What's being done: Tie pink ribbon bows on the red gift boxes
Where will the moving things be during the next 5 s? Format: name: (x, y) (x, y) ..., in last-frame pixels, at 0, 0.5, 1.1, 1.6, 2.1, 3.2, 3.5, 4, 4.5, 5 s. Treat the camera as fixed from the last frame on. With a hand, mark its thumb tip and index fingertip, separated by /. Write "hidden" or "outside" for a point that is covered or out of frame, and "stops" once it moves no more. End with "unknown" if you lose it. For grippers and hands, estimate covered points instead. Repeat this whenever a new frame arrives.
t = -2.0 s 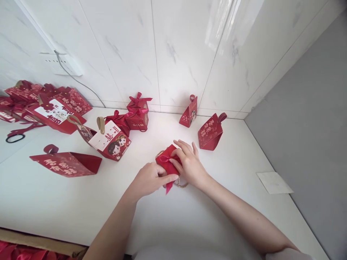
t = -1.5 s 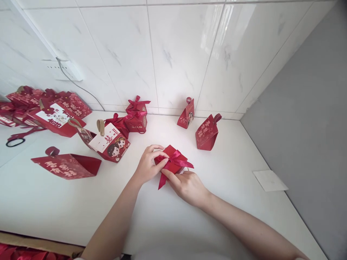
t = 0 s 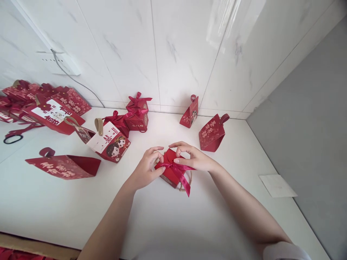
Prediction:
left hand: (165, 166)/(163, 166) (162, 160)/(165, 162) (164, 166)/(166, 164) (165, 157)/(160, 166) (164, 158)/(159, 168) (166, 158)/(160, 168) (166, 158)/(159, 169) (167, 156)/(161, 167) (163, 153)/(165, 162) (165, 158)/(161, 167)
right hand: (176, 160)/(180, 161) (177, 159)/(180, 167) (175, 157)/(176, 165) (175, 156)/(171, 163) (176, 155)/(173, 162) (178, 159)/(191, 166) (179, 161)/(190, 168) (184, 169)/(194, 175) (188, 173)/(197, 175) (181, 149)/(175, 149)

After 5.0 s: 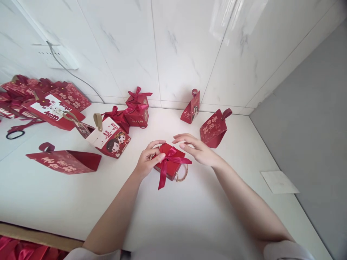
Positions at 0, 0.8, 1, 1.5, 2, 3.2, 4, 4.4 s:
red gift box with pink ribbon bow and rope handles: (170, 160) (169, 161) (169, 161) (169, 160) (170, 160) (171, 162) (174, 165) (178, 170)
left hand: (164, 153)/(161, 163) (161, 150)/(156, 162) (161, 152)/(157, 162) (159, 149)/(160, 160) (160, 149)/(158, 160) (163, 152)/(158, 162) (163, 155)/(163, 152) (169, 139)/(167, 137)
right hand: (181, 145)/(174, 144) (173, 153)/(174, 161) (174, 154)/(173, 162) (176, 153)/(172, 160) (179, 153)/(177, 160) (182, 161)/(195, 169) (209, 163)/(201, 161) (214, 140)/(208, 137)

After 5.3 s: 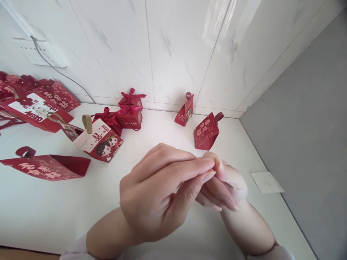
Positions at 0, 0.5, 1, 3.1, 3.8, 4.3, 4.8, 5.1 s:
red gift box with pink ribbon bow and rope handles: (171, 176) (171, 176) (171, 176) (171, 176) (171, 176) (171, 176) (167, 169) (165, 169)
left hand: (205, 167)/(226, 167) (195, 163)/(208, 162) (214, 174)/(226, 164) (229, 196)/(237, 206) (225, 198)/(234, 205) (159, 148)/(167, 140) (154, 171)/(150, 182) (153, 176)/(146, 186)
right hand: (211, 157)/(239, 209) (202, 155)/(227, 204) (205, 163)/(246, 214) unknown

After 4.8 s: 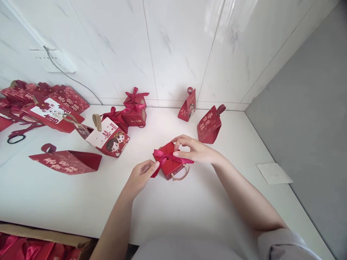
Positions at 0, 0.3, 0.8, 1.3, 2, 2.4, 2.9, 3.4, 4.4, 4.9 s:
left hand: (159, 162)/(155, 173) (158, 167)/(151, 177) (172, 158)/(171, 158) (170, 160)/(170, 160) (160, 165)/(161, 161) (162, 159)/(159, 163) (162, 152)/(160, 162) (162, 149)/(159, 160) (157, 147)/(156, 156) (158, 146)/(155, 155)
right hand: (175, 155)/(176, 153) (175, 153)/(179, 157) (174, 151)/(182, 159) (173, 150)/(181, 156) (179, 153)/(180, 156) (177, 152)/(181, 157) (182, 158)/(179, 154) (181, 156)/(194, 159) (173, 183)/(169, 180) (167, 177)/(160, 166)

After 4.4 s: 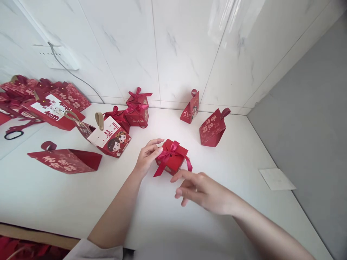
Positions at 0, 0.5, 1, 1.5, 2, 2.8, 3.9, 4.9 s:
red gift box with pink ribbon bow and rope handles: (172, 156) (171, 157) (172, 158) (176, 168) (175, 163) (172, 161) (176, 158) (174, 157)
left hand: (161, 148)/(160, 158) (162, 147)/(159, 156) (164, 148)/(163, 156) (176, 169)/(168, 164) (168, 153)/(163, 163) (162, 152)/(159, 160) (163, 149)/(163, 159) (162, 148)/(158, 157)
right hand: (178, 185)/(173, 182) (172, 179)/(164, 168) (197, 184)/(187, 184) (177, 146)/(174, 152) (184, 156)/(187, 164) (182, 155)/(182, 162) (178, 161)/(186, 158) (187, 155)/(195, 163)

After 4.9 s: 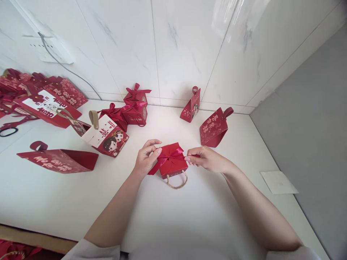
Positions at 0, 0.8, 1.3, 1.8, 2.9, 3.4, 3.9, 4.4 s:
red gift box with pink ribbon bow and rope handles: (172, 160) (173, 161) (173, 161) (174, 162) (169, 161) (168, 160) (168, 162) (166, 167)
left hand: (160, 149)/(155, 159) (166, 152)/(160, 157) (170, 156)/(159, 160) (168, 156)/(161, 155) (154, 156)/(154, 153) (156, 152)/(154, 161) (156, 148)/(164, 149) (165, 157)/(155, 160)
right hand: (185, 158)/(194, 166) (199, 173)/(194, 165) (187, 174)/(197, 187) (191, 186)/(191, 189) (168, 179)/(157, 172) (166, 179)/(160, 181) (166, 189)/(157, 191) (184, 197)/(169, 200)

